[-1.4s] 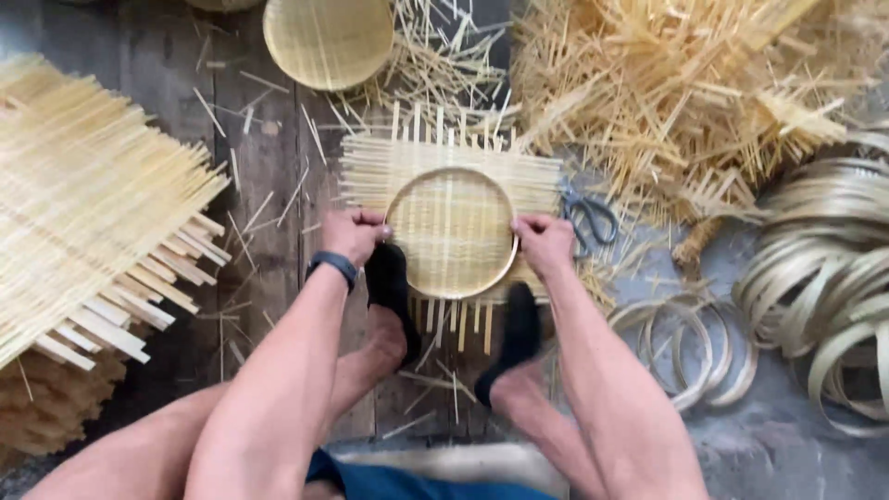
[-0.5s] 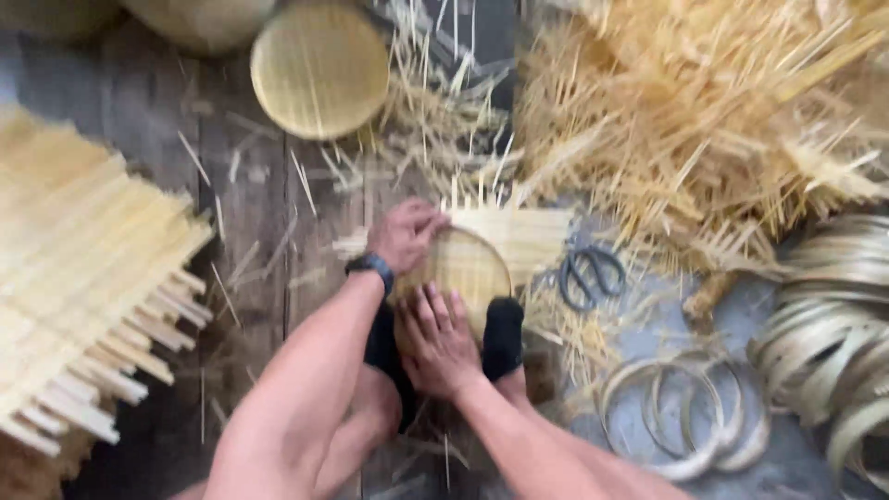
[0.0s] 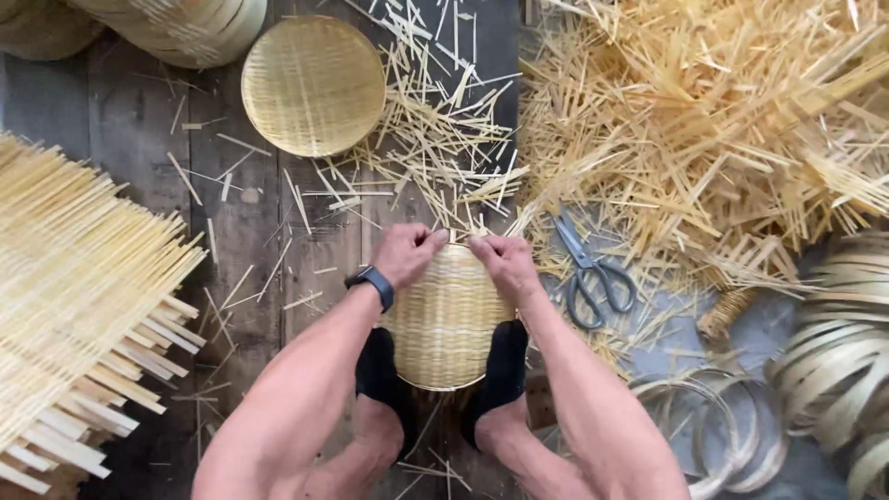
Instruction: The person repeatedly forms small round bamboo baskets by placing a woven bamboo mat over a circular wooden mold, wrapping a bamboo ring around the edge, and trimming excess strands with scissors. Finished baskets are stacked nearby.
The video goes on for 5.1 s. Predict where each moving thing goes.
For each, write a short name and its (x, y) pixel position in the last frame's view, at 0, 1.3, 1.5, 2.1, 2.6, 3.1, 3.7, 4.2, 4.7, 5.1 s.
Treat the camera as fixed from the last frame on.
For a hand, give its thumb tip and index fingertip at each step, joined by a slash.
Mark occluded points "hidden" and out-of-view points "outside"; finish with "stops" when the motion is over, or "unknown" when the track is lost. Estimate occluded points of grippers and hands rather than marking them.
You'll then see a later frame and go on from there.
woven bamboo mat: (447, 314) (463, 320) (469, 318) (462, 312) (473, 322) (465, 324) (459, 313) (465, 320) (459, 320) (457, 319)
round wooden mold: hidden (451, 308) (457, 306) (458, 301) (470, 313) (463, 318) (456, 309) (463, 317) (457, 321) (453, 319)
metal scissors: (590, 275) (582, 271) (574, 273) (566, 337) (551, 297) (554, 304) (557, 300) (534, 286) (547, 298) (549, 297)
left hand: (448, 238)/(436, 248) (482, 338)/(452, 273) (475, 345)/(476, 287) (475, 336)/(457, 268) (477, 343)/(481, 276) (461, 352)/(495, 295) (487, 339)/(459, 275) (488, 345)/(466, 283) (481, 367)/(486, 298) (477, 357)/(483, 288)
right hand: (476, 246)/(473, 252) (585, 316)/(612, 292) (580, 313)/(595, 286) (554, 350)/(573, 326) (563, 314)/(574, 298) (563, 317)/(566, 297) (557, 306)/(573, 284) (560, 305)/(561, 290) (566, 314)/(566, 284) (558, 300)/(572, 295)

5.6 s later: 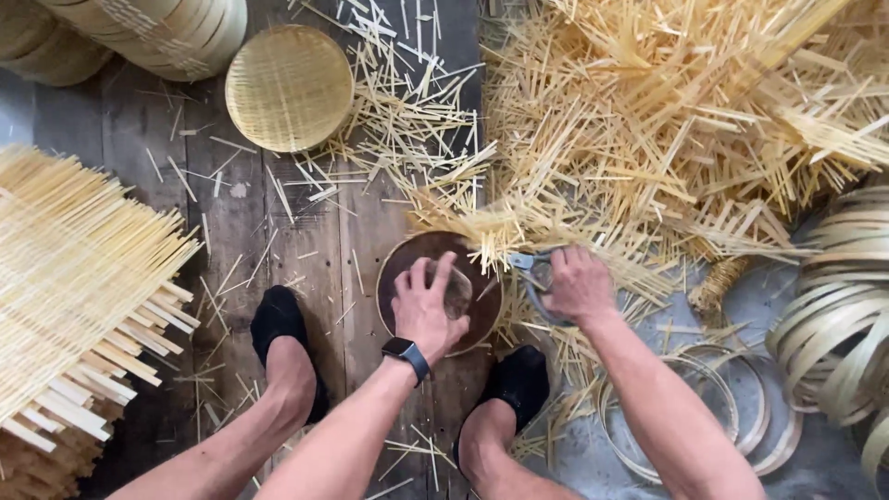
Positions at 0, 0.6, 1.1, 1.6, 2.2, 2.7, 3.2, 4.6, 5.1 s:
woven bamboo mat: (440, 293) (432, 297) (438, 301) (445, 314) (452, 318) (443, 323) (454, 305) (394, 288) (286, 71)
bamboo ring: (440, 294) (432, 297) (438, 301) (445, 314) (452, 318) (443, 323) (454, 305) (394, 288) (280, 68)
round wooden mold: (440, 293) (432, 297) (438, 301) (445, 315) (452, 321) (443, 324) (454, 304) (564, 308) (581, 340)
metal scissors: (532, 268) (522, 266) (523, 269) (600, 242) stops
left hand: (464, 322)/(447, 252) (442, 331)/(464, 274) (435, 338)/(476, 301) (450, 277)/(416, 236) (453, 251)/(442, 254) (396, 292)/(388, 287) (414, 335)/(418, 330) (449, 334)/(450, 303) (307, 150)/(319, 132)
right hand: (538, 280)/(559, 255) (556, 282)/(556, 271) (546, 282)/(553, 281) (554, 284)/(575, 261) (497, 291)/(503, 282) (499, 318)/(498, 320) (498, 328)/(492, 327) (621, 307)/(584, 284) (632, 335)/(594, 315)

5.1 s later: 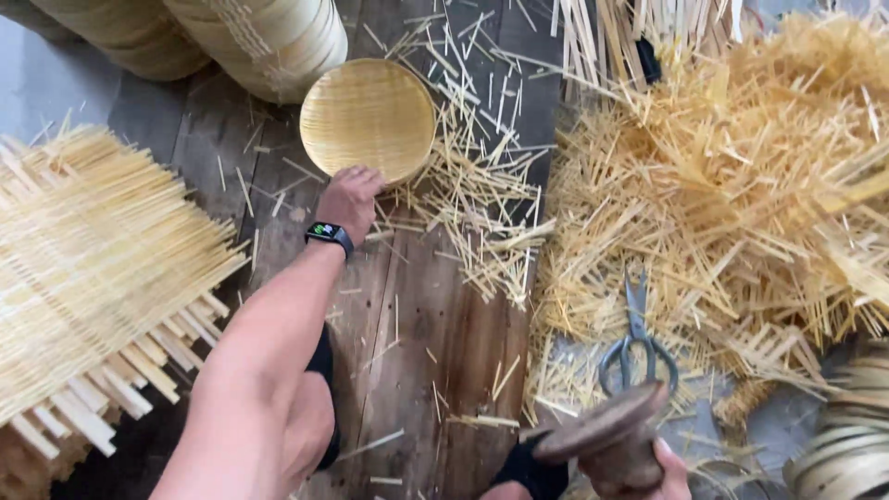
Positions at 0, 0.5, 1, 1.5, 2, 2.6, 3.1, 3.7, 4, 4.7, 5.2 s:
woven bamboo mat: (367, 122) (366, 135) (357, 141) stops
round wooden mold: (611, 439) (548, 397) (481, 351) (453, 353) (451, 337) hidden hidden hidden hidden hidden hidden
woven bamboo mat: (97, 271) (97, 271) (97, 271) (13, 296) (73, 288) (460, 364) (473, 358) (472, 374) (462, 376) (444, 432) (444, 432)
left hand: (367, 196)/(383, 181) (367, 198)/(380, 189) (434, 310)/(438, 308) (193, 307)/(213, 286) (234, 265)/(247, 253) (427, 377)/(419, 345) (420, 360)/(394, 326) (435, 362)/(461, 339) (435, 399)/(471, 374) (449, 400)/(457, 384) outside

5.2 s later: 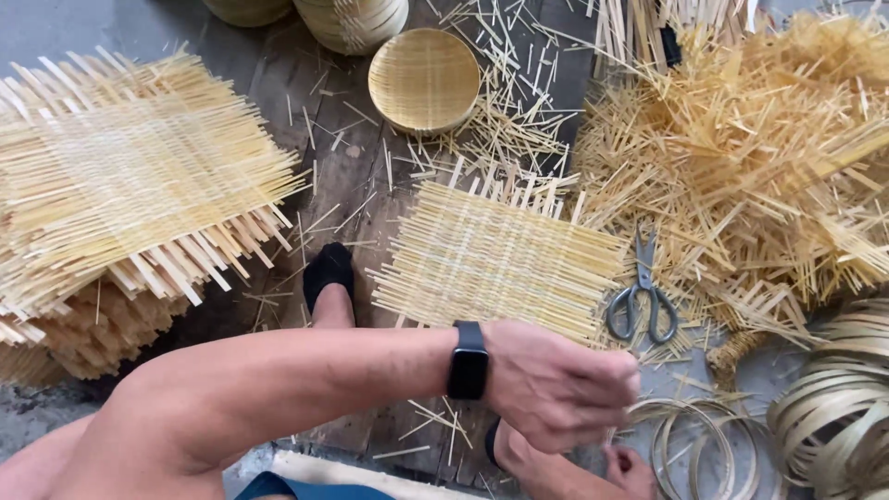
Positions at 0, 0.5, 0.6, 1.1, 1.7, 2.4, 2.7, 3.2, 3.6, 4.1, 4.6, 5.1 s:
bamboo ring: (688, 451) (745, 456) (763, 451) (700, 282) (544, 273) (525, 249) (535, 370) (541, 269) (536, 267) (502, 276) stops
left hand: (579, 405)/(590, 388) (550, 385)/(574, 372) (553, 372)/(568, 361) (559, 203)/(583, 209) (486, 196)/(482, 220) (426, 159)/(460, 175) (532, 199)/(511, 281) (465, 198)/(481, 221) (460, 194)/(454, 222) (444, 253)/(438, 247) (439, 254)/(434, 247) (439, 265)/(434, 255)
right hand: (613, 447)/(622, 451) outside (756, 473)/(763, 476) (812, 321)/(830, 356) (642, 228)/(639, 260) (507, 297)/(512, 279) (527, 283)/(526, 265) (629, 226)/(626, 229) (650, 252)/(631, 286) (565, 287)/(575, 279) stops

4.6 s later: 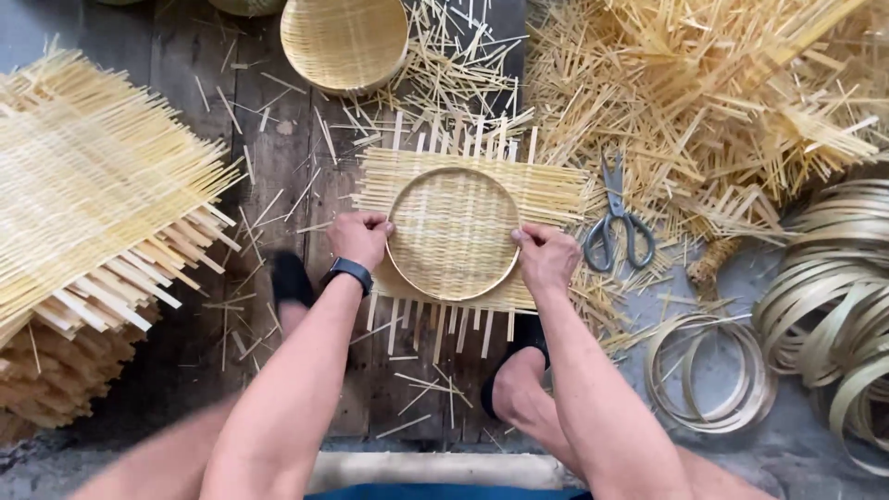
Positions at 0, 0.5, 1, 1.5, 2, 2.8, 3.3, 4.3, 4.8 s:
round wooden mold: hidden hidden hidden hidden hidden hidden hidden (470, 215) (446, 226)
woven bamboo mat: (461, 233) (461, 233) (461, 233) (461, 233) (473, 197) (467, 208) (473, 223) (512, 208) (475, 203)
bamboo ring: (453, 233) (458, 237) (449, 235) (456, 234) (466, 236) (461, 243) (461, 250) hidden hidden
left hand: (389, 223)/(382, 216) (393, 233)/(385, 224) (386, 231)/(380, 225) (399, 219)/(391, 209) (457, 175)/(459, 172) (464, 176)/(445, 195) (441, 182)/(427, 204) (456, 280)/(470, 254) (474, 250)/(435, 198)
right hand: (517, 233)/(528, 224) (519, 230)/(529, 222) (515, 228)/(527, 222) (493, 230)/(514, 200) (433, 299)/(434, 251) (495, 180)/(494, 184) (499, 192)/(499, 210) (632, 263)/(641, 266) (599, 265)/(624, 245)

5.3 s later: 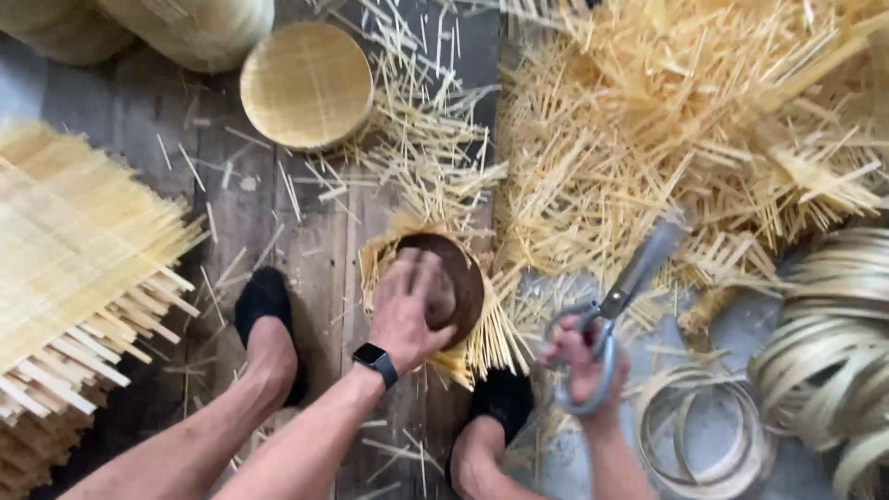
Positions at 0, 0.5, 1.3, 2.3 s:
metal scissors: (608, 308) (569, 323) (527, 295) (538, 300)
left hand: (449, 331)/(432, 252) (442, 333)/(438, 257) (461, 329)/(453, 260) (458, 329)/(442, 270)
right hand: (560, 334)/(557, 332) (541, 340)/(555, 351) (534, 317)/(552, 312) (547, 314)/(558, 302)

